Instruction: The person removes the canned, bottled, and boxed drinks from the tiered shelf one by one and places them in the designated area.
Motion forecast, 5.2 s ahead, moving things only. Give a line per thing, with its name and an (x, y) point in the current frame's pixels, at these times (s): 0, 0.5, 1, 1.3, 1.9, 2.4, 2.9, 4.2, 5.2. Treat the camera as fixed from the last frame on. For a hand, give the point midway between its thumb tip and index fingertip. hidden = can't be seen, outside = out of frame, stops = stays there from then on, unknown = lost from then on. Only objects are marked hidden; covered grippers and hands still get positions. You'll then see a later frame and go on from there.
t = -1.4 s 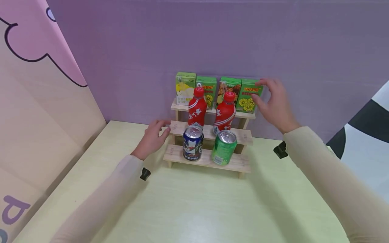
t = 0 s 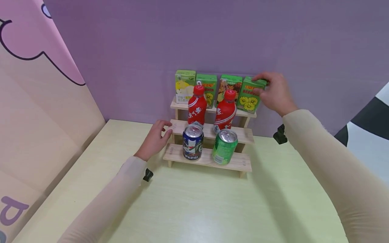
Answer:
green drink carton with yellow flowers: (250, 95) (266, 93) (281, 107) (281, 111) (272, 122) (263, 133) (259, 136) stops
right hand: (257, 88) (273, 87) (289, 99) (290, 104) (279, 115) (270, 127) (268, 130) (260, 105) (242, 87)

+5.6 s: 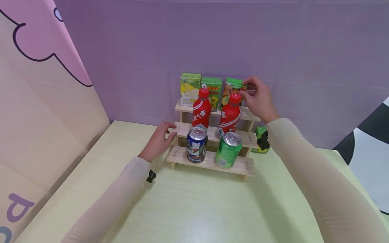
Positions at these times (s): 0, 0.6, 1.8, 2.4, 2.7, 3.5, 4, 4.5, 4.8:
green drink carton with fruit picture: (234, 91) (246, 96) (291, 109) (301, 132) (292, 140) (284, 143) (283, 143) (277, 150) (277, 150)
right hand: (247, 90) (259, 91) (306, 106) (314, 128) (304, 135) (295, 139) (294, 135) (295, 123) (285, 116)

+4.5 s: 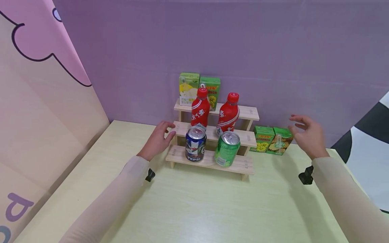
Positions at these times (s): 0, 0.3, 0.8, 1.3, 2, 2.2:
right hand: (293, 122) (283, 115) (265, 104) (235, 88) (221, 87) (221, 87)

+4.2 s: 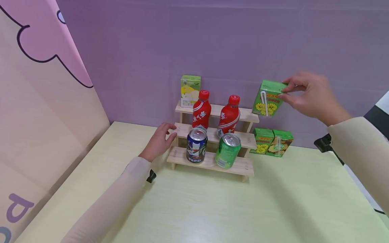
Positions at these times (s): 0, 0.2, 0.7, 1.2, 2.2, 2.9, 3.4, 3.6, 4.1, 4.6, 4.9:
green drink carton with yellow flowers and straw: (269, 99) (275, 114) (276, 146) (267, 154) (264, 150) stops
right hand: (286, 99) (292, 113) (291, 144) (279, 150) (274, 146) (275, 146) (276, 137) (273, 131) (255, 107) (221, 89) (210, 86)

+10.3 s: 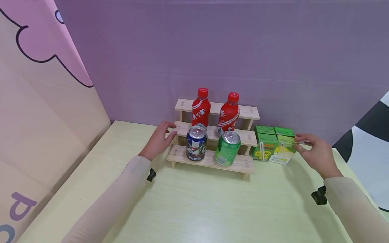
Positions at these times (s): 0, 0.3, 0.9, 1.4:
right hand: (296, 142) (287, 134) (260, 119) (235, 109)

